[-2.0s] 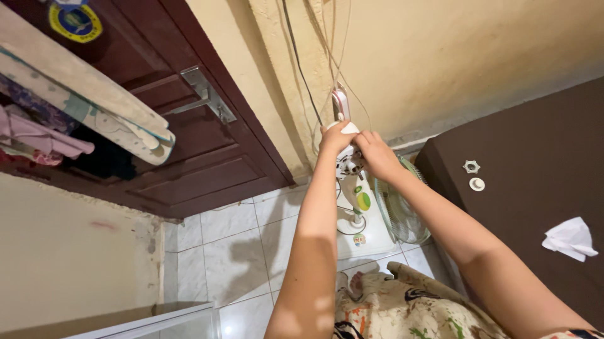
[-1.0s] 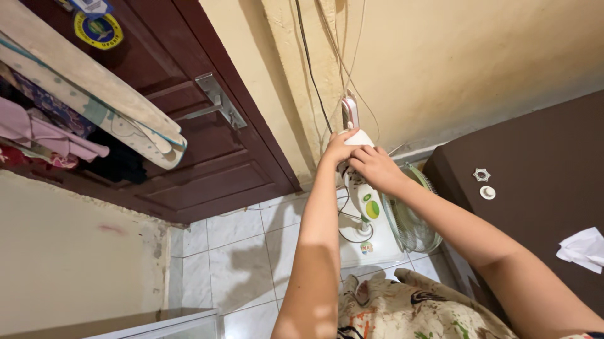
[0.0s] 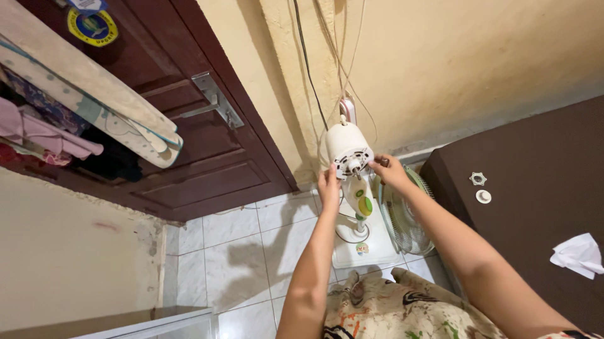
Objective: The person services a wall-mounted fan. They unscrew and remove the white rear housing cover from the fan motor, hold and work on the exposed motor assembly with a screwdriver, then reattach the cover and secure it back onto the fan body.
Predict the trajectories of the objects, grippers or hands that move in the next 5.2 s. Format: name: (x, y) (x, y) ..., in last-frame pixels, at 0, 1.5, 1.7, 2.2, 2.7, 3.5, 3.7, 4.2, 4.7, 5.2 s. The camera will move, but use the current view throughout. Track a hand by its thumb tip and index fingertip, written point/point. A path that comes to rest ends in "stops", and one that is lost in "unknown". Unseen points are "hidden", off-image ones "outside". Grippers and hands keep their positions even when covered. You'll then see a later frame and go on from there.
round white vented motor cover plate: (353, 163) (353, 173) (354, 174) (360, 178) (359, 181) (359, 179) (363, 202) (366, 208) (359, 216) (366, 224)
brown-handled screwdriver: (383, 174) (366, 201) (362, 204) (360, 213) (358, 215) (375, 213) (386, 187) (384, 223) (425, 208) (452, 207)
left hand: (332, 161)/(336, 169) (335, 177)/(337, 186) (337, 179)/(339, 187) (345, 188)/(329, 168) (353, 183)/(326, 155) (342, 182)/(349, 185) (342, 180)/(355, 182) (343, 193)/(353, 193) (336, 207)/(347, 204) (341, 221)/(355, 214)
right hand: (364, 158)/(364, 157) (362, 165)/(358, 175) (367, 166)/(355, 174) (368, 174)/(358, 182) (365, 178)/(357, 186) (373, 184)/(374, 177) (372, 183)/(372, 180) (383, 191)/(381, 189) (439, 186)/(435, 199) (456, 219)/(461, 214)

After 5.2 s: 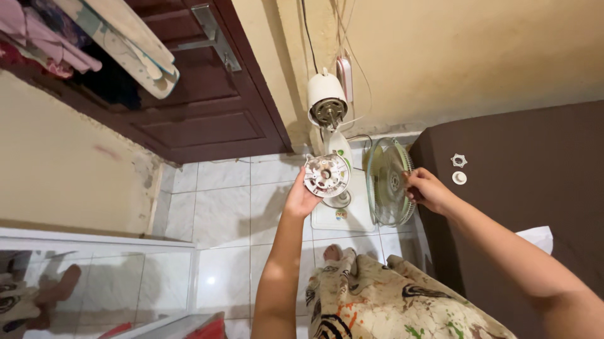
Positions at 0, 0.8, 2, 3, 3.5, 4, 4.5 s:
round white vented motor cover plate: (327, 175) (312, 164) (313, 163) (308, 160) (308, 160) (302, 144) (302, 58)
brown-handled screwdriver: (405, 171) (342, 168) (329, 164) (323, 176) (330, 172) (347, 164) (392, 147)
left hand: (304, 168)/(319, 164) (289, 155)/(304, 152) (292, 151)/(307, 150) (286, 151)/(302, 147) (286, 151)/(301, 148) (277, 137)/(295, 132) (274, 59)/(293, 53)
right hand: (406, 182)/(412, 178) (346, 181)/(351, 173) (331, 177)/(338, 169) (326, 189)/(334, 180) (332, 185)/(339, 177) (347, 178)/(352, 174) (379, 156)/(381, 160)

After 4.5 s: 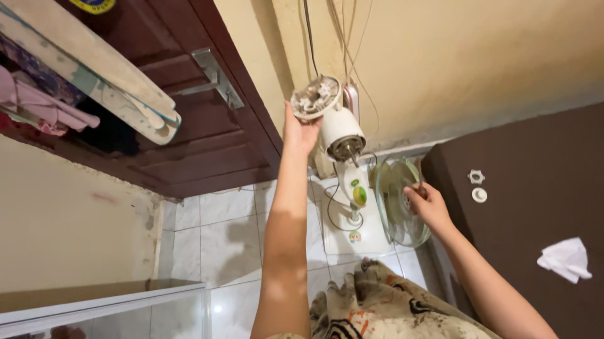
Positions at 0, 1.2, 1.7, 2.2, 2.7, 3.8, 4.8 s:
round white vented motor cover plate: (316, 97) (368, 104) (366, 102) (366, 100) (371, 100) (382, 100) (344, 115)
brown-handled screwdriver: (420, 180) (401, 105) (399, 103) (399, 103) (402, 105) (414, 101) (386, 102)
left hand: (287, 101)/(305, 93) (337, 124)/(324, 132) (339, 126)/(328, 130) (339, 121)/(329, 126) (336, 120)/(332, 124) (333, 125)/(324, 129) (323, 128)/(322, 122)
right hand: (407, 191)/(409, 195) (381, 107)/(373, 109) (377, 103)/(372, 105) (377, 100)/(372, 101) (379, 101)/(375, 103) (392, 108)/(387, 107) (365, 121)/(369, 122)

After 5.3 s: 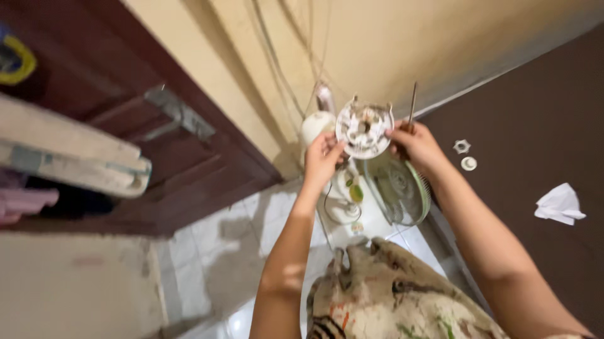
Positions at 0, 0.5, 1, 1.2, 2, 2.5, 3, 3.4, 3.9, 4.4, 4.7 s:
round white vented motor cover plate: (364, 129) (426, 137) (472, 143) (473, 146) (468, 143) stops
brown-handled screwdriver: (412, 111) (481, 125) (518, 130) (514, 137) (506, 137) (436, 123) (370, 136) (357, 137) stops
white stand fan body with motor housing: (321, 137) (321, 137) (321, 137) (321, 137) (321, 137) (321, 137) (321, 137) (334, 142) stops
left hand: (343, 144)/(341, 137) (410, 149)/(408, 144) (463, 146)/(452, 139) (463, 148)/(446, 140) (442, 132)/(433, 122) (389, 173)/(386, 168) (332, 165)/(321, 159) (329, 157)/(306, 139) (327, 161)/(315, 139) stops
right hand: (388, 132)/(390, 133) (456, 138)/(455, 137) (496, 136)/(498, 137) (492, 141)/(496, 141) (487, 140)/(492, 141) (424, 129)/(418, 135) (356, 148)/(349, 135) (348, 148)/(345, 141) (349, 150)/(346, 144) (356, 149)/(350, 139) (357, 150)/(353, 136)

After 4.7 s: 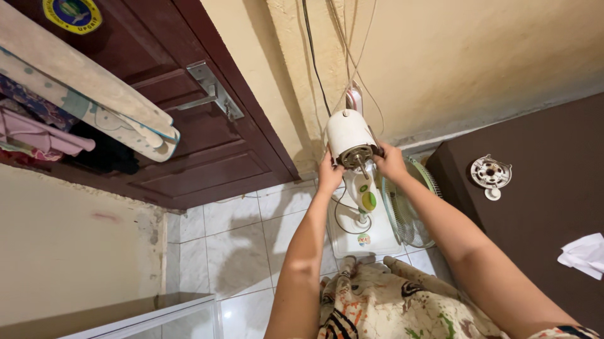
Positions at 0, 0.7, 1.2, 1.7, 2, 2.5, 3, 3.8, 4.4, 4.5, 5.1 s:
brown-handled screwdriver: (376, 143) (380, 153) (391, 170) (399, 132) (396, 135) (390, 132) (386, 119) (384, 110) (346, 96) (343, 101) (347, 85)
white stand fan body with motor housing: (352, 143) (356, 152) (362, 166) (364, 167) (364, 162) (360, 161) (354, 144) (353, 139) stops
left hand: (345, 161)/(333, 136) (348, 110)/(351, 114) (356, 131)/(359, 129) (360, 130)/(366, 131) (348, 132)/(354, 134) (336, 138)/(353, 148) (336, 135)/(346, 138) (344, 125)/(340, 125) (349, 126)/(337, 120) stops
right hand: (370, 153)/(368, 140) (374, 163)/(372, 150) (384, 182)/(379, 167) (384, 138)/(375, 135) (377, 136)/(364, 142) (371, 133)/(358, 142) (368, 120)/(354, 126) (365, 112)/(360, 117) (340, 104)/(342, 100) (342, 105)/(346, 101) (338, 109)/(348, 111)

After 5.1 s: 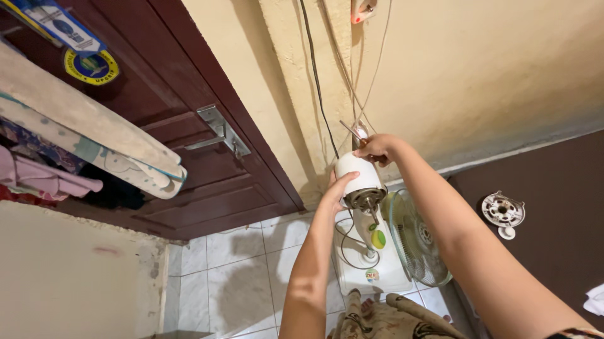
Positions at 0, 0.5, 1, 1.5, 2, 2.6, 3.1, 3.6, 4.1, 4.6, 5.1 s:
brown-handled screwdriver: (354, 133) (354, 136) (390, 153) (391, 147) (389, 149) (389, 145) (391, 141) (417, 176) (421, 221) (424, 193) (423, 171)
white stand fan body with motor housing: (361, 183) (359, 184) (363, 182) (364, 178) (363, 182) (366, 179) (367, 177) (387, 214) (395, 249) (388, 220) (389, 200)
left hand: (358, 171)/(343, 162) (358, 171)/(343, 162) (360, 173)/(348, 158) (361, 168)/(345, 157) (358, 151)/(353, 147) (367, 144)/(359, 147) (367, 150)/(356, 148) (391, 197)/(373, 184) (404, 237)/(382, 217) (389, 198)/(371, 183) (376, 192)/(367, 189)
right hand: (346, 155)/(356, 157) (347, 153)/(357, 157) (374, 155)/(362, 164) (375, 148)/(368, 157) (374, 151)/(367, 159) (374, 145)/(366, 153) (376, 141)/(371, 150) (400, 179)/(395, 183) (410, 214)/(402, 216) (404, 196)/(396, 198) (404, 179)/(396, 183)

